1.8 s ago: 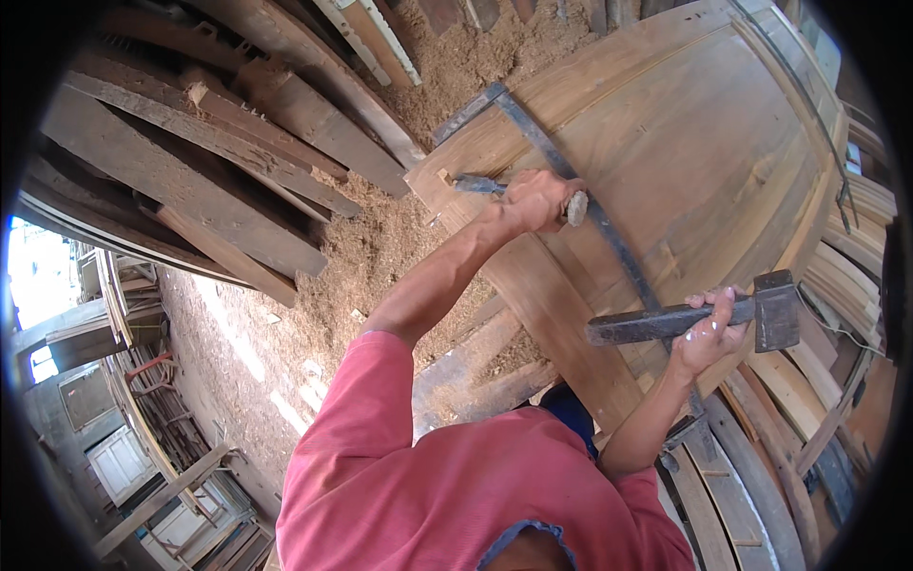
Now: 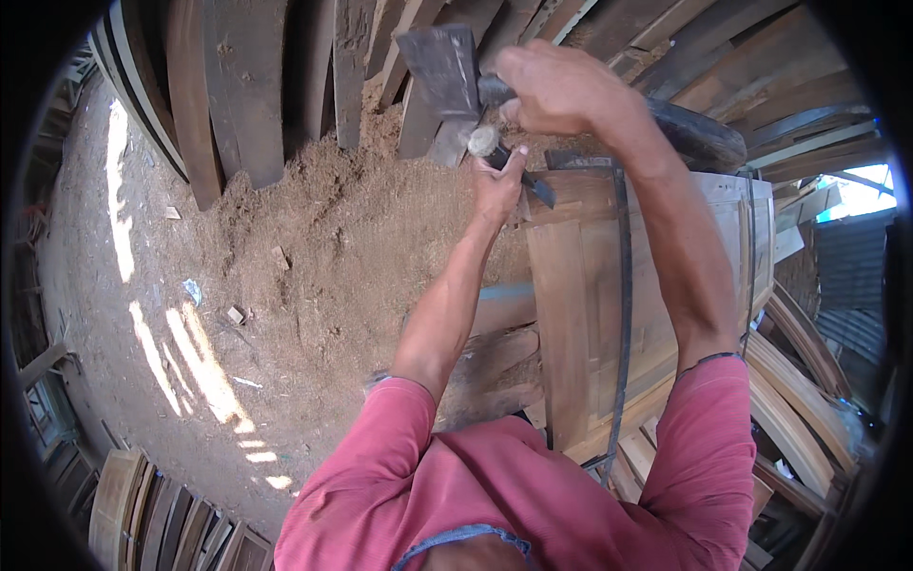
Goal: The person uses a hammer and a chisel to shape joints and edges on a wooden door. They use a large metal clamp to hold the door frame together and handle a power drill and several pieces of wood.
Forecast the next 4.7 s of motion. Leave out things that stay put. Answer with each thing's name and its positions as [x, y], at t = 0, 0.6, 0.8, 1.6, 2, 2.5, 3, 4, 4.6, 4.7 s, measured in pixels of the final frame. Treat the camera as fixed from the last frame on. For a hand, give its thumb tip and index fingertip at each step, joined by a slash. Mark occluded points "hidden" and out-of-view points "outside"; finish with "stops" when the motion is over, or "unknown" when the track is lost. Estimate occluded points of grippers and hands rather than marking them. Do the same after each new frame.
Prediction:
square-headed hammer: [464, 86] [371, 17] [488, 128] [570, 373] [563, 350] stops
wood chisel: [514, 166] [504, 165] [543, 191] [609, 305] [637, 369] [646, 385] stops
long metal bar clamp: [625, 307] [625, 307] [625, 307] [625, 307] [625, 307] [599, 375] [598, 372] [599, 380] [603, 382] [607, 385]
left hand: [521, 149]/[514, 155] [515, 147]/[500, 147] [546, 169]/[534, 164] [613, 337]/[647, 336] [605, 449]/[618, 431] [551, 492]/[546, 486] [525, 495]/[520, 490] [551, 451]/[551, 442] stops
right hand: [526, 103]/[514, 90] [460, 42]/[459, 21] [533, 137]/[526, 125] [600, 341]/[593, 328] [642, 366]/[643, 362] [566, 484]/[569, 484] [548, 476]/[551, 472] [552, 475]/[558, 467] [555, 481]/[558, 473] [562, 482]/[555, 479]

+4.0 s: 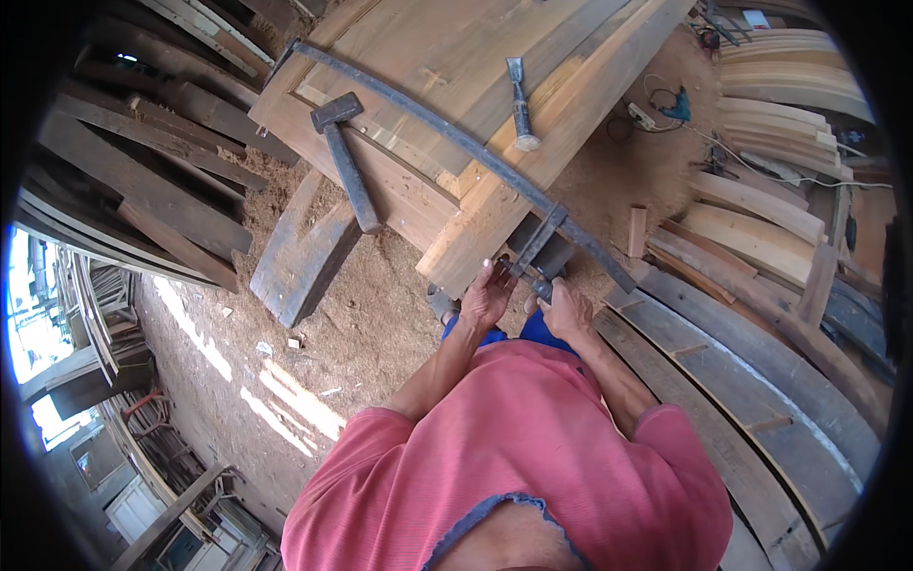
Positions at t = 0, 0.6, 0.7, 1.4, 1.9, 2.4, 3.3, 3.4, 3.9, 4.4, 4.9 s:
long metal bar clamp: [474, 148] [476, 146] [477, 144] [473, 146] [476, 146] [477, 146] [470, 145] [466, 137] [418, 134] [365, 141] [341, 218]
small pale wood block: hidden hidden hidden hidden hidden hidden [505, 256] [509, 255] [474, 269] [400, 237] [323, 167]
left hand: [485, 263]/[496, 256] [489, 260]/[498, 255] [490, 260]/[499, 254] [488, 259]/[498, 257] [492, 259]/[500, 258] [492, 260]/[500, 258] [498, 262]/[509, 262] [503, 264]/[514, 264] [475, 269]/[494, 275] [393, 243]/[416, 232] [317, 171]/[339, 181]
right hand: [546, 303]/[556, 290] [543, 307]/[550, 295] [545, 300]/[544, 304] [551, 309]/[565, 293] [551, 310]/[547, 303] [556, 306]/[553, 307] [571, 228]/[589, 213] [553, 210]/[569, 197] [483, 182]/[496, 191] [454, 210]/[463, 216] [374, 266]/[394, 271]

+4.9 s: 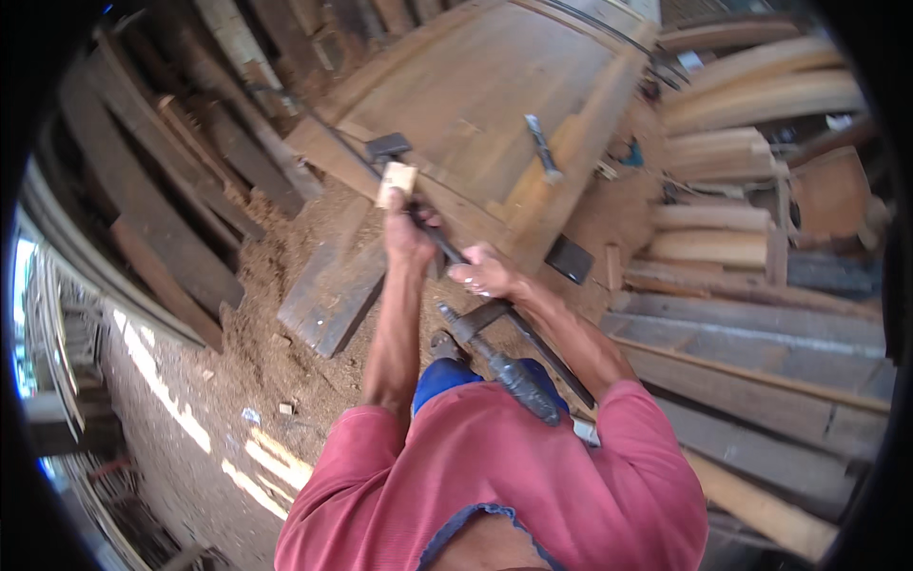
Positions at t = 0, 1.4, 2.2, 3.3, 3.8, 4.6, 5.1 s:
square-headed hammer: [388, 150] [388, 150] [388, 150] [388, 150] [388, 150] [546, 139] [670, 212]
wood chisel: [542, 147] [542, 147] [542, 147] [542, 147] [542, 147] [542, 147] [556, 134]
long metal bar clamp: [425, 226] [606, 414] [652, 457] [672, 453] [672, 453] hidden hidden
small pale wood block: [397, 184] [502, 373] hidden hidden hidden hidden hidden
left hand: [389, 188]/[412, 198] [501, 371]/[510, 372] [513, 412]/[505, 414] [547, 403]/[537, 386] [440, 246]/[405, 229] [547, 204]/[531, 191] [567, 153]/[538, 128]
right hand: [450, 273]/[466, 278] [637, 429]/[625, 421] [650, 437]/[642, 441] [549, 462]/[545, 464] [595, 409]/[592, 409] [626, 227]/[618, 229] [661, 198]/[661, 204]

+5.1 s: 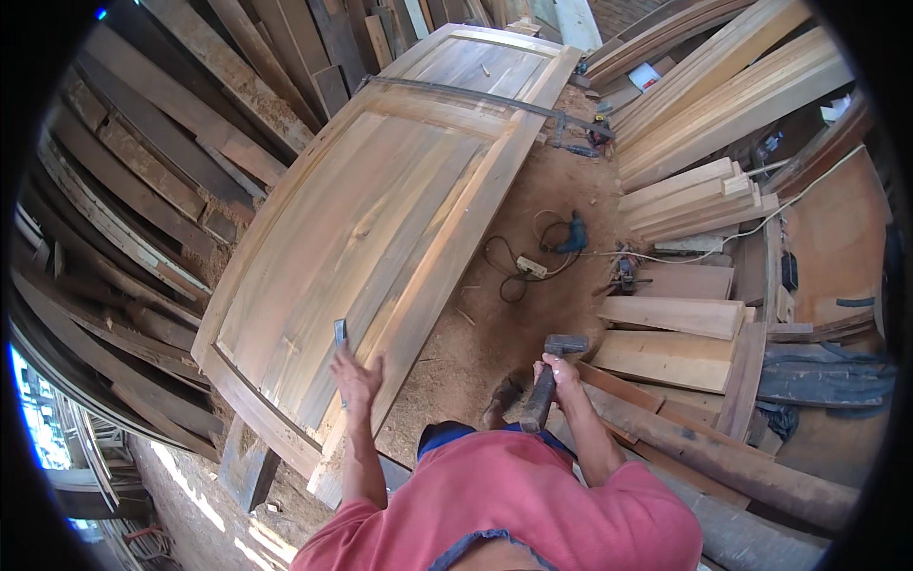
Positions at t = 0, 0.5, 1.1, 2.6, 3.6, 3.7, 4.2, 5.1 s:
square-headed hammer: [546, 378] [537, 279] [449, 192] stops
wood chisel: [345, 357] [333, 329] [336, 280] stops
left hand: [379, 359]/[341, 341] [336, 341]/[325, 336] [408, 186]/[392, 168] [536, 128]/[519, 113] [533, 104]/[528, 104] [533, 102]/[528, 103] [526, 103]/[522, 103] [527, 102]/[520, 101]
right hand: [544, 352]/[542, 362] [521, 268]/[520, 282] [450, 218]/[453, 230] [627, 233]/[625, 240] [615, 255]/[619, 256] [616, 254]/[620, 257] [623, 246]/[625, 247] [638, 254]/[640, 259]

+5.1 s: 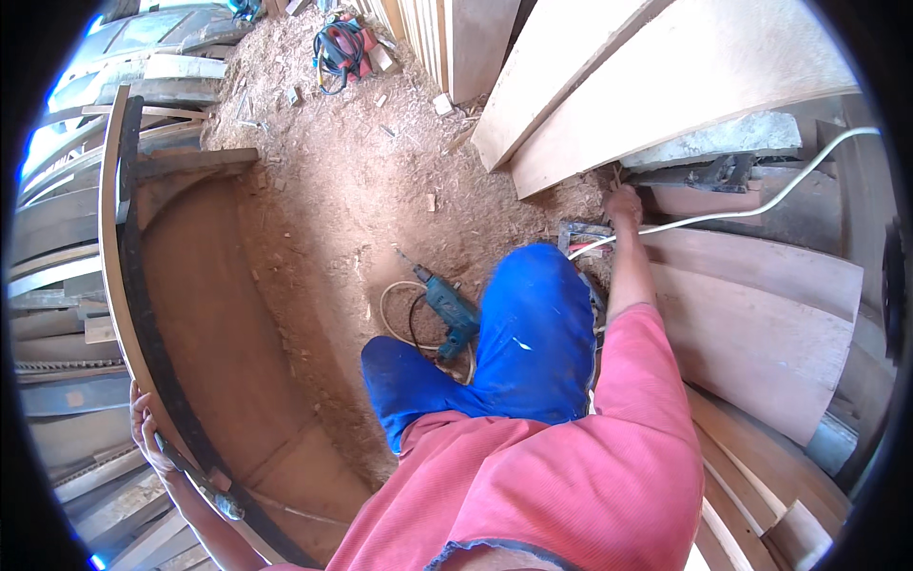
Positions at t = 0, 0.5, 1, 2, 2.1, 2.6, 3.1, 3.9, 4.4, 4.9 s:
bunch of wooden pegs: [616, 186] [619, 195] [654, 201] [458, 193] [356, 188] [94, 275] [94, 275] hidden hidden hidden
dark metal try square: [568, 234] [568, 234] [568, 234] hidden hidden hidden hidden [568, 237] [462, 242] [451, 246]
red-handled hand tool: [581, 248] [581, 248] [581, 248] [581, 248] [581, 248] [581, 248] [581, 248] [581, 248] [581, 248] [603, 277]
left hand: [146, 417]/[147, 395] [144, 415]/[147, 396] [147, 414]/[146, 392] [156, 406]/[154, 384] [160, 410]/[158, 388] [159, 401]/[159, 384] [148, 392]/[149, 374] [144, 405]/[150, 388] [146, 411]/[150, 393] [146, 412]/[150, 394]
right hand: [611, 192]/[619, 190] [611, 199]/[617, 203] [644, 190]/[641, 188] [436, 158]/[434, 161] [319, 144]/[323, 147] [82, 231]/[93, 213] [553, 188]/[555, 185] [561, 254]/[576, 249] [537, 247]/[537, 240] [571, 271]/[570, 259]

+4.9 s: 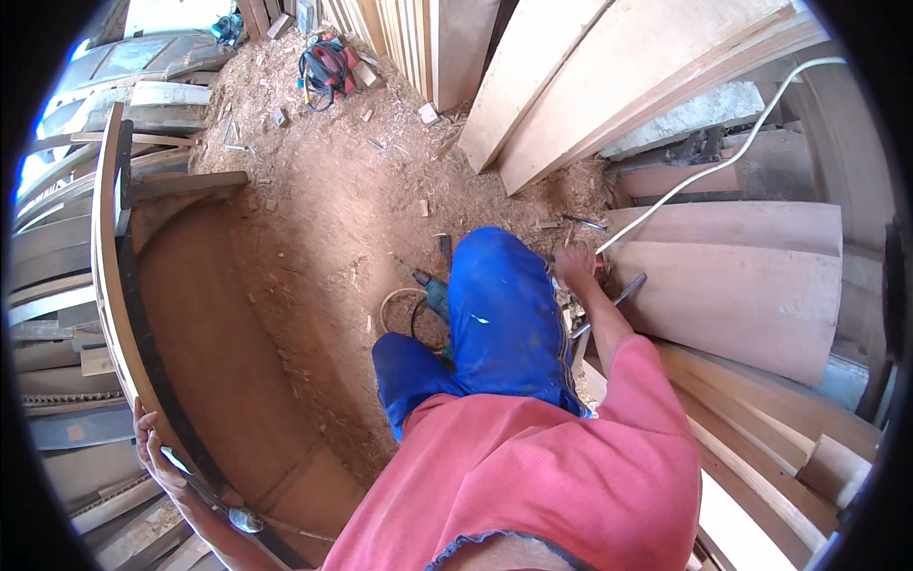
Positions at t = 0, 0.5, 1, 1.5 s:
red-handled hand tool: [595, 264] [564, 265] [557, 274] hidden
right hand: [563, 262]/[561, 251] [569, 266]/[581, 257] [549, 234]/[555, 227] [552, 232]/[554, 230]

